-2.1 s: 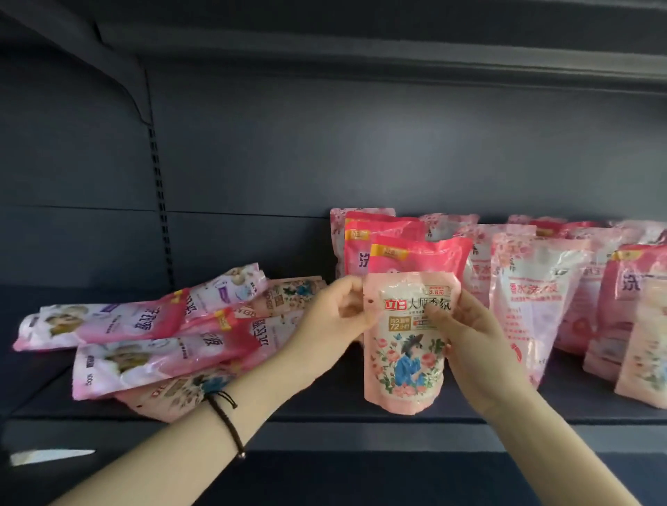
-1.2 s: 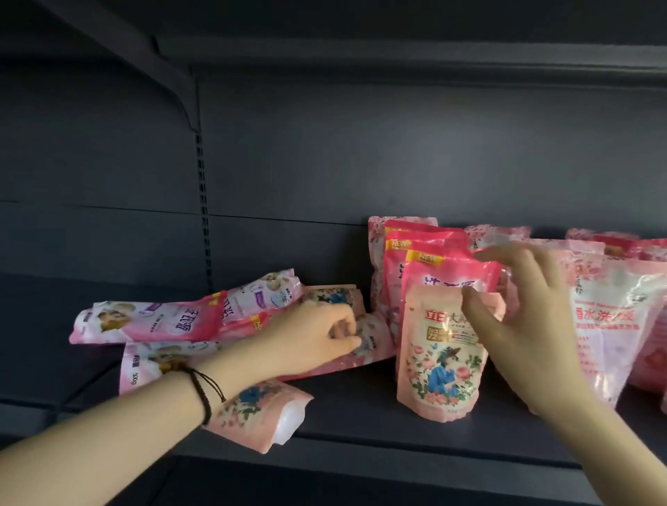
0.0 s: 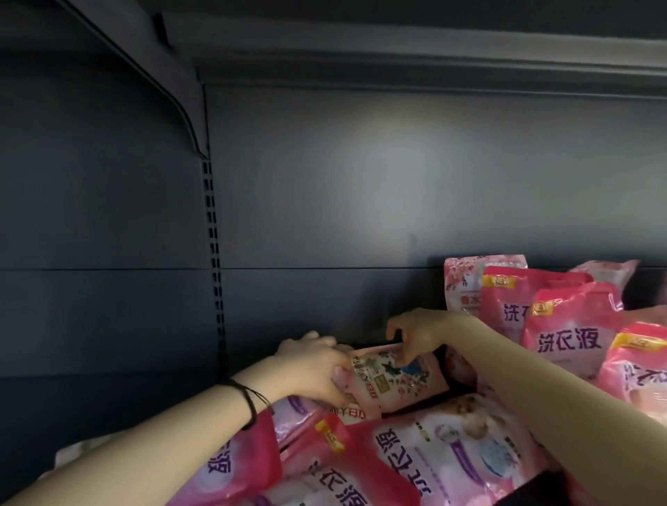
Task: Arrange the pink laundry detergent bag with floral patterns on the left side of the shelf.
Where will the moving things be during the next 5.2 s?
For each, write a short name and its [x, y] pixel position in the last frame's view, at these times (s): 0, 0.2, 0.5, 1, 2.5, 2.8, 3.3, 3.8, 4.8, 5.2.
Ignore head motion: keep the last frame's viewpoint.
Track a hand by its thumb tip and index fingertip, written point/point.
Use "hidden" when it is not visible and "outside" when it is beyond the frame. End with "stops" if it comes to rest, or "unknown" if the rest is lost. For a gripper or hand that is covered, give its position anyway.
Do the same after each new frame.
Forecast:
peach floral detergent pouch: [398, 378] [395, 379] [395, 381] [392, 360] [411, 294] stops
peach floral detergent pouch: [354, 405] [354, 405] [354, 405] [354, 405] [340, 393] [339, 399] [306, 321] [387, 340] [401, 351] [401, 351]
bright pink detergent pouch: [297, 412] [267, 417] [251, 412] hidden [252, 419] [237, 418] [212, 415] stops
bright pink detergent pouch: [323, 482] [323, 482] [323, 482] [323, 482] [323, 482] [323, 482] [323, 482] [323, 482] [323, 482] outside
left hand: [350, 398]/[349, 372] [320, 409]/[316, 380] [304, 407]/[306, 374] [368, 356]/[358, 344] [315, 400]/[285, 387] [307, 388]/[266, 387] [292, 307]/[303, 314] [366, 314]/[364, 309] [401, 442]/[384, 394] outside/[392, 479]
right hand: [395, 363]/[386, 335] [387, 369]/[375, 343] [375, 358]/[366, 341] [386, 316]/[380, 325] [323, 367]/[312, 364] [325, 386]/[315, 378] [330, 309]/[331, 307] [408, 331]/[417, 336] [403, 440]/[401, 418] [400, 480]/[380, 423]

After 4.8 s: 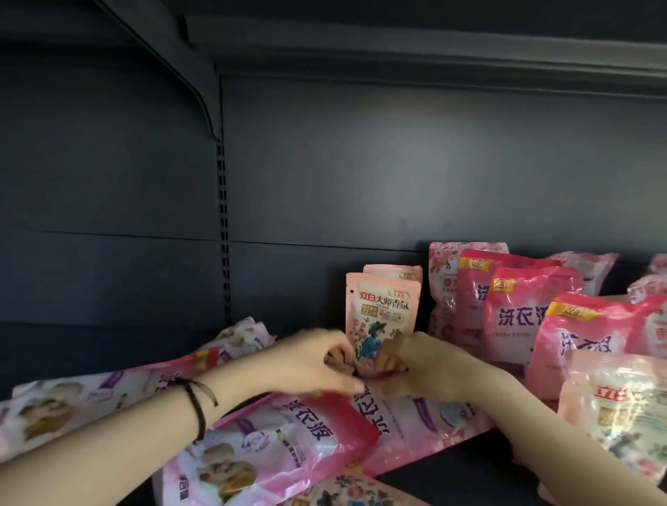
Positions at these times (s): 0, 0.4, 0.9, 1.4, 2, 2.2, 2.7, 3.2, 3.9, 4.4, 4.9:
peach floral detergent pouch: [297, 372] [297, 372] [297, 372] [297, 372] [297, 372] [297, 372] [297, 372] [297, 372] [307, 377] [288, 314] [255, 274]
peach floral detergent pouch: [354, 492] outside [224, 466] [219, 457] stops
bright pink detergent pouch: [422, 423] [413, 419] [403, 421] [402, 422] [395, 335] [395, 344] [400, 346] stops
bright pink detergent pouch: [266, 449] [254, 438] [161, 412] [128, 400] stops
left hand: [366, 387]/[359, 352] outside/[356, 418] [209, 502]/[251, 385] [264, 413]/[282, 363] [355, 276]/[357, 276] [375, 265]/[377, 269] [387, 302]/[384, 287] [266, 334]/[263, 313] [264, 332]/[270, 318] [259, 295]/[255, 286] [234, 218]/[241, 220]
right hand: [370, 389]/[373, 374] [365, 421]/[356, 379] [344, 398]/[339, 376] [342, 376]/[349, 385] [427, 271]/[423, 279] [441, 290]/[436, 295] [425, 290]/[423, 247] [301, 289]/[293, 276] [283, 338]/[291, 327] [304, 274]/[289, 271] [294, 225]/[291, 226]

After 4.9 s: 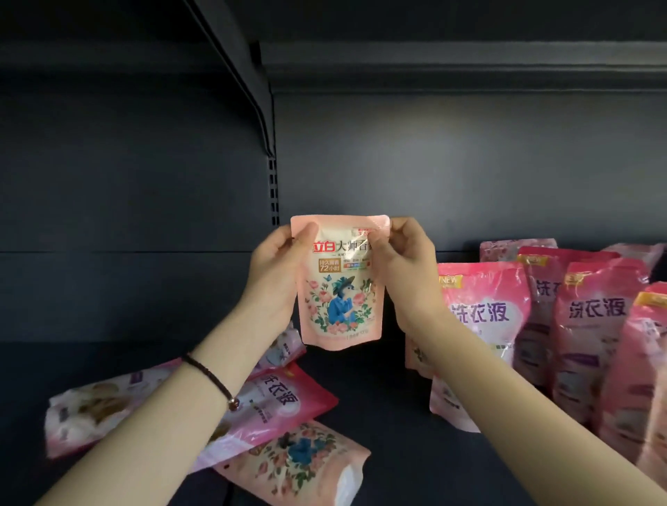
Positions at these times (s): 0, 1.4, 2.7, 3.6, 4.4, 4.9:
peach floral detergent pouch: [340, 282] [500, 380] stops
bright pink detergent pouch: [281, 349] [281, 349] [266, 354] [281, 295] [328, 296] [296, 286]
left hand: [315, 229]/[319, 231] [391, 366]/[393, 356] [236, 348]/[230, 333] [271, 283]/[267, 278] [322, 261]/[320, 254] [247, 325]/[247, 310]
right hand: [372, 233]/[371, 234] [493, 337]/[478, 330] [236, 356]/[246, 333] [306, 283]/[318, 296] [352, 292]/[370, 278] [282, 328]/[285, 307]

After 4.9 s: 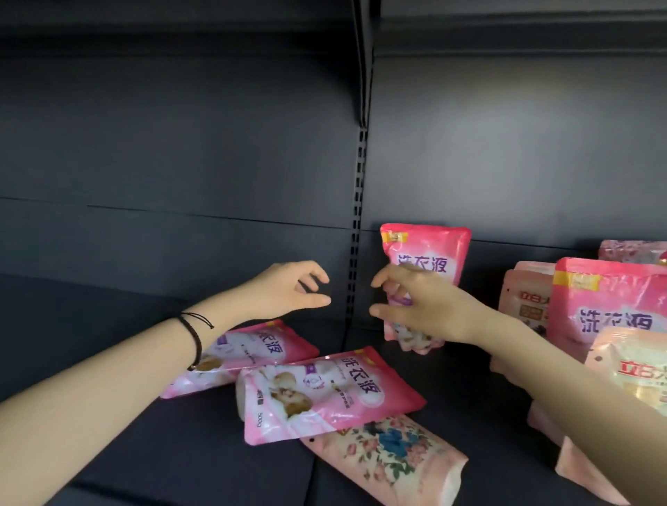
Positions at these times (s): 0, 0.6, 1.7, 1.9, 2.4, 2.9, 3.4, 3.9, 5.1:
bright pink detergent pouch: [325, 394] [311, 398] [331, 340] [359, 323] [413, 305] [419, 307] [432, 242] stops
bright pink detergent pouch: [238, 355] [238, 355] [238, 355] [238, 355] [238, 355] [238, 355] [238, 355] [224, 363] [215, 289]
left hand: [330, 300]/[329, 286] [291, 364]/[293, 352] [340, 287]/[342, 298] [355, 272]/[358, 281] [394, 275]/[397, 280] [403, 292]/[398, 281] [251, 322]/[253, 302] [247, 330]/[247, 317] [226, 239]/[234, 254]
right hand: [370, 308]/[372, 288] [329, 382]/[355, 340] [377, 285]/[387, 288] [410, 257]/[410, 268] [435, 235]/[434, 243] [443, 238]/[452, 217] [315, 328]/[319, 295] [267, 340]/[297, 342] [266, 256]/[263, 259]

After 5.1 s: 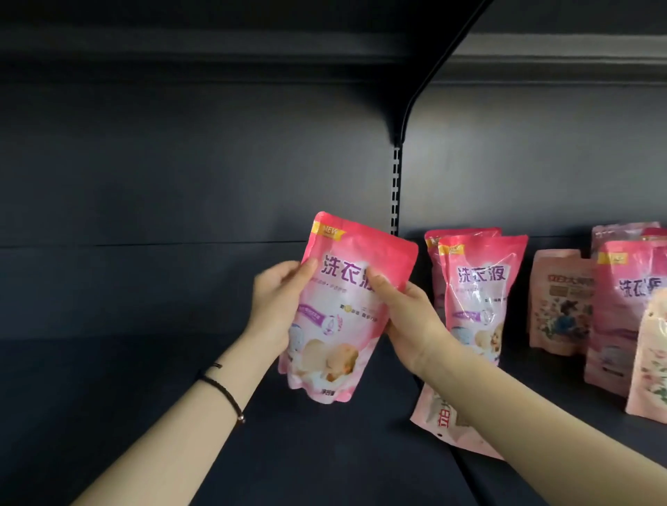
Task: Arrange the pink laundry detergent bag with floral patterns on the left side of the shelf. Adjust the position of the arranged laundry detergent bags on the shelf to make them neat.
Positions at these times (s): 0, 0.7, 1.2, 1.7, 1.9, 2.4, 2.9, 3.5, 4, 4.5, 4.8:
peach floral detergent pouch: [450, 423] [450, 423] [450, 423] [450, 423] [468, 422] [471, 405] [522, 367] [529, 364] [556, 370] stops
bright pink detergent pouch: [342, 308] [522, 314] [522, 317] [516, 296] stops
left hand: [316, 260]/[320, 274] [471, 275]/[478, 279] [470, 290]/[467, 287] [444, 395]/[399, 406] [440, 404]/[415, 423] [440, 361]/[442, 375] [533, 313]/[517, 308] [530, 377]/[483, 359] outside outside outside
right hand: [367, 271]/[356, 275] [525, 268]/[519, 260] [530, 268]/[534, 241] [519, 404]/[494, 367] [529, 462]/[484, 401] [517, 444]/[485, 371] [555, 365]/[546, 352] [588, 378]/[585, 355] outside outside outside

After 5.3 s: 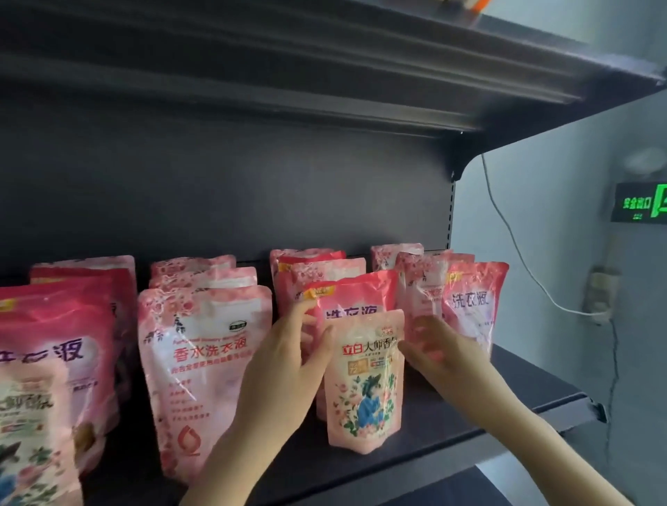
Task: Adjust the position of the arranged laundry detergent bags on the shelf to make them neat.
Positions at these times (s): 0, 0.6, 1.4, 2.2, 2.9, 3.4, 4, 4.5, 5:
peach floral detergent pouch: [364, 380] [367, 373] [1, 487] outside outside outside outside outside outside
left hand: [340, 332]/[326, 300] [340, 332]/[343, 337] outside outside outside outside outside outside outside
right hand: [398, 344]/[406, 334] [399, 330]/[380, 338] [32, 411]/[27, 421] [38, 392]/[20, 395] outside outside outside outside outside

